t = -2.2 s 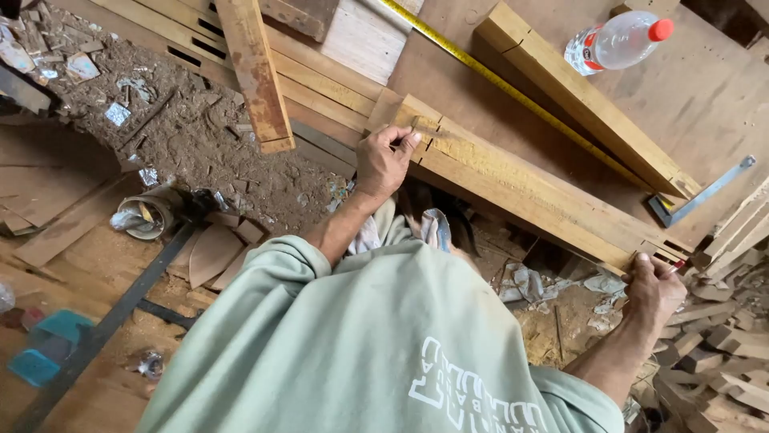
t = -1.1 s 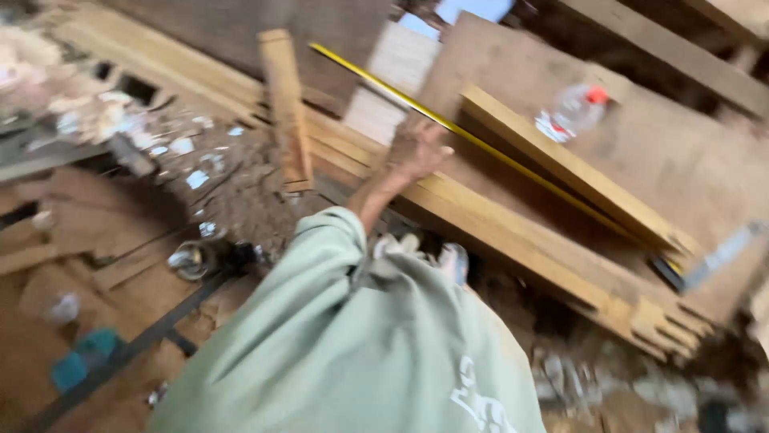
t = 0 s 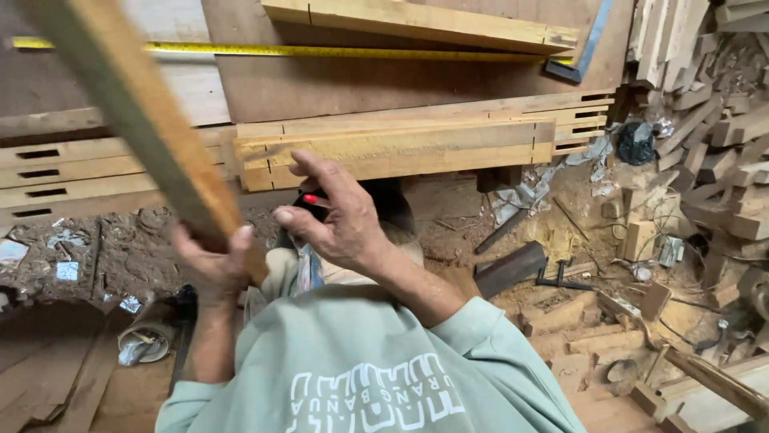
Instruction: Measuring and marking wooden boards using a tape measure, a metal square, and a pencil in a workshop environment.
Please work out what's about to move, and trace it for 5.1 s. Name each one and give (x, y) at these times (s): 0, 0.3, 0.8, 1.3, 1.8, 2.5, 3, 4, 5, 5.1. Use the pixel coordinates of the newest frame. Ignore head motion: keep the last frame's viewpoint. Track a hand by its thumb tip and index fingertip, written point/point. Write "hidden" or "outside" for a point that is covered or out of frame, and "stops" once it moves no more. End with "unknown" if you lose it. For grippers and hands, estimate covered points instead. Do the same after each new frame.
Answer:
short brown stained wooden board: (142, 111) (435, 91) (411, 182) (406, 176) (401, 169) (406, 169) (406, 165) (429, 148) (429, 141) (430, 142)
pen with red cap: (312, 200) (452, 178) (460, 207) (453, 198) (453, 197) (453, 196) (449, 197) stops
left hand: (245, 229)/(194, 215) (411, 245)/(361, 173) (400, 111)/(388, 112) (392, 115)/(388, 111) (390, 114)/(384, 113) (389, 112)/(383, 109) (391, 112)/(384, 110) (407, 105)/(401, 92) stops
right hand: (283, 213)/(296, 155) (401, 176)/(444, 140) (431, 208)/(432, 185) (435, 195)/(431, 177) (434, 194)/(429, 178) (433, 192)/(430, 176) (430, 194)/(429, 176) (429, 191)/(432, 169) stops

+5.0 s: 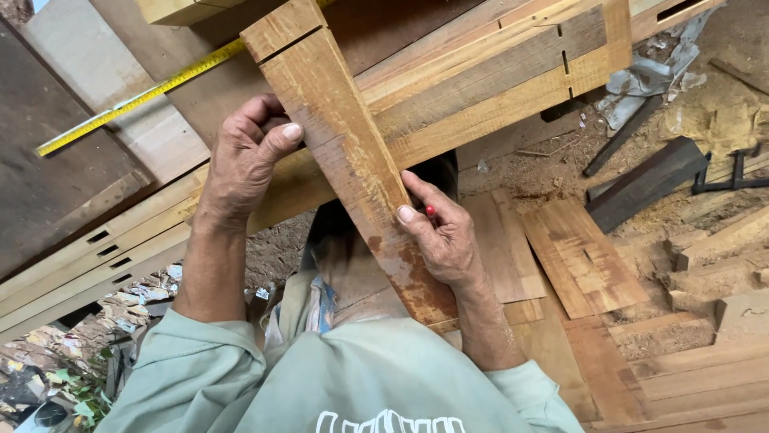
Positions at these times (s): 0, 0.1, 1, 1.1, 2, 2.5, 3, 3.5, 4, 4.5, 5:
short brown stained wooden board: (354, 166) (356, 166) (353, 163) (354, 162) (364, 179) (390, 157) (436, 130) (492, 141) (407, 164) (380, 179) (380, 180)
pen with red cap: (429, 213) (429, 213) (428, 213) (427, 212) (441, 205) (443, 195) (485, 166) (550, 188) (462, 195) (450, 195) (455, 193)
left hand: (306, 120)/(305, 101) (306, 120)/(304, 103) (308, 119)/(306, 98) (308, 120)/(305, 97) (297, 132)/(303, 107) (157, 225)/(156, 209) (198, 236)/(198, 227) (204, 233)/(200, 226) (259, 146)/(263, 102) (295, 130)/(298, 93) (293, 132)/(302, 100)
right hand: (403, 211)/(405, 173) (402, 210)/(405, 172) (399, 210)/(403, 171) (399, 210)/(403, 170) (412, 208)/(415, 172) (419, 200)/(423, 177) (466, 169)/(465, 158) (522, 183)/(517, 166) (429, 196)/(430, 174) (420, 198)/(420, 178) (426, 197)/(425, 174)

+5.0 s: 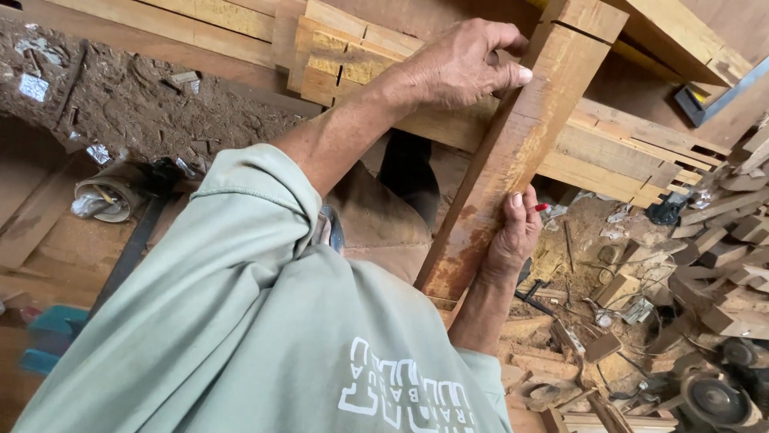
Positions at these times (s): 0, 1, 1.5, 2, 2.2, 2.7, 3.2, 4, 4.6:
short brown stained wooden board: (511, 160) (507, 158) (511, 153) (525, 159) (515, 152) (507, 148) (514, 148) (527, 147) (517, 146)
pen with red cap: (538, 208) (534, 206) (532, 203) (530, 202) (527, 201) (526, 199) (519, 200) (540, 200) (541, 196)
left hand: (533, 75)/(530, 53) (527, 75)/(526, 64) (529, 77)/(522, 66) (547, 78)/(546, 61) (554, 79)/(546, 57) (543, 76)/(538, 54) (556, 77)/(551, 51) (545, 74)/(534, 64) (370, 94)/(373, 88)
right hand: (516, 196)/(516, 178) (513, 195)/(515, 181) (508, 192)/(506, 173) (508, 191)/(512, 166) (512, 190)/(512, 162) (517, 189)/(514, 162) (508, 190)/(507, 164) (515, 192)/(513, 172) (518, 189)/(526, 178)

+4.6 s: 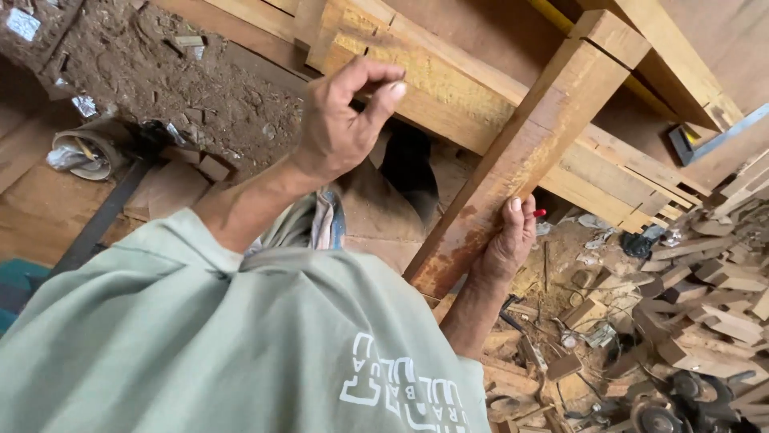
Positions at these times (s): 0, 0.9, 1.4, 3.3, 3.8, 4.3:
short brown stained wooden board: (524, 162) outside outside outside stops
pen with red cap: (537, 214) (284, 159) (709, 285) hidden hidden hidden
left hand: (397, 89)/(399, 83) (192, 38)/(222, 62) outside (525, 156)/(532, 112) (541, 155)/(543, 109) (524, 191)/(546, 106)
right hand: (516, 204)/(524, 195) (279, 164)/(293, 107) (689, 244)/(689, 233) unknown

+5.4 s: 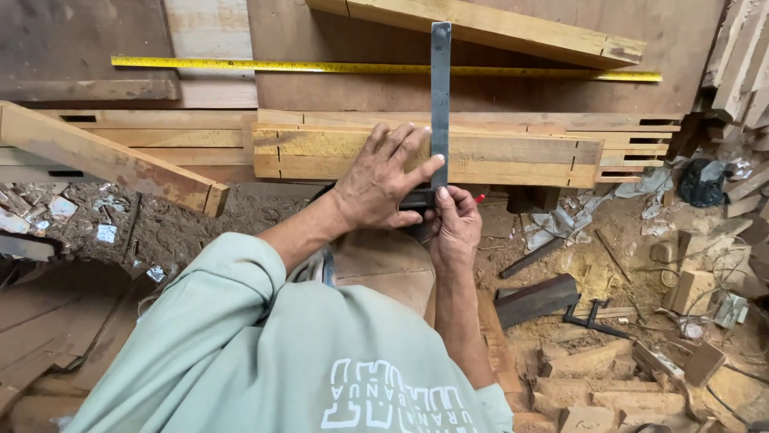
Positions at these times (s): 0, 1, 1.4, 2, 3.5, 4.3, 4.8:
pen with red cap: (475, 201) (472, 202) (472, 202) (473, 198) (478, 176) (478, 198) (478, 212)
left hand: (416, 219)/(440, 160) (415, 196)/(444, 152) stops
right hand: (441, 191)/(444, 191) (440, 189)/(444, 185) (439, 189)/(443, 186) (444, 189)/(447, 187) (469, 159)/(471, 151) (470, 176)/(467, 169) (469, 191)/(464, 185)

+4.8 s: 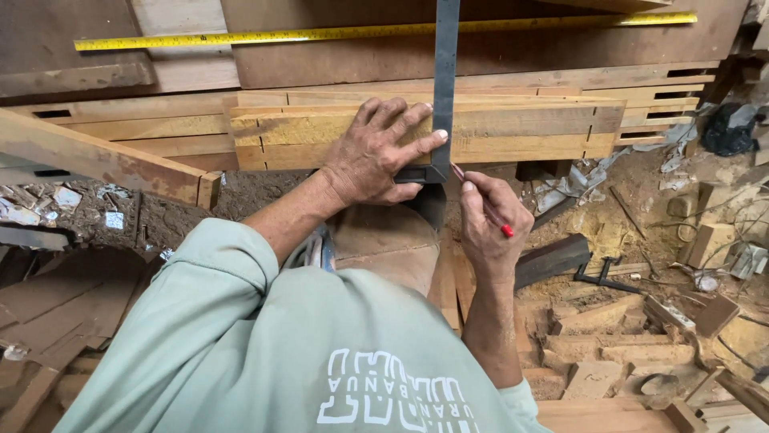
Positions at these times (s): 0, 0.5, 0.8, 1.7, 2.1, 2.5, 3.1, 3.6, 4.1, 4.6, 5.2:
pen with red cap: (483, 201) (482, 197) (485, 201) (483, 177) (484, 191) (483, 201) (482, 152) (494, 214) (417, 193) (412, 196) (418, 194)
metal try square with black handle: (443, 96) (443, 95) (444, 97) (443, 91) (442, 95) (442, 95) (443, 92) (443, 95) (392, 99) stops
left hand: (414, 183)/(446, 134) (414, 183)/(447, 132) (414, 184)/(447, 133) (413, 183)/(445, 133) (415, 182)/(445, 134) (413, 183)/(445, 134) (413, 182)/(443, 134) (412, 183)/(440, 135) (370, 188)/(393, 139) (375, 191)/(390, 133) (380, 188)/(395, 134)
right hand: (472, 179)/(467, 172) (471, 176)/(467, 169) (472, 181)/(467, 175) (473, 158)/(470, 149) (473, 171)/(469, 165) (470, 183)/(466, 175) (469, 132)/(468, 122) (481, 186)/(465, 191) (402, 180)/(403, 174) stops

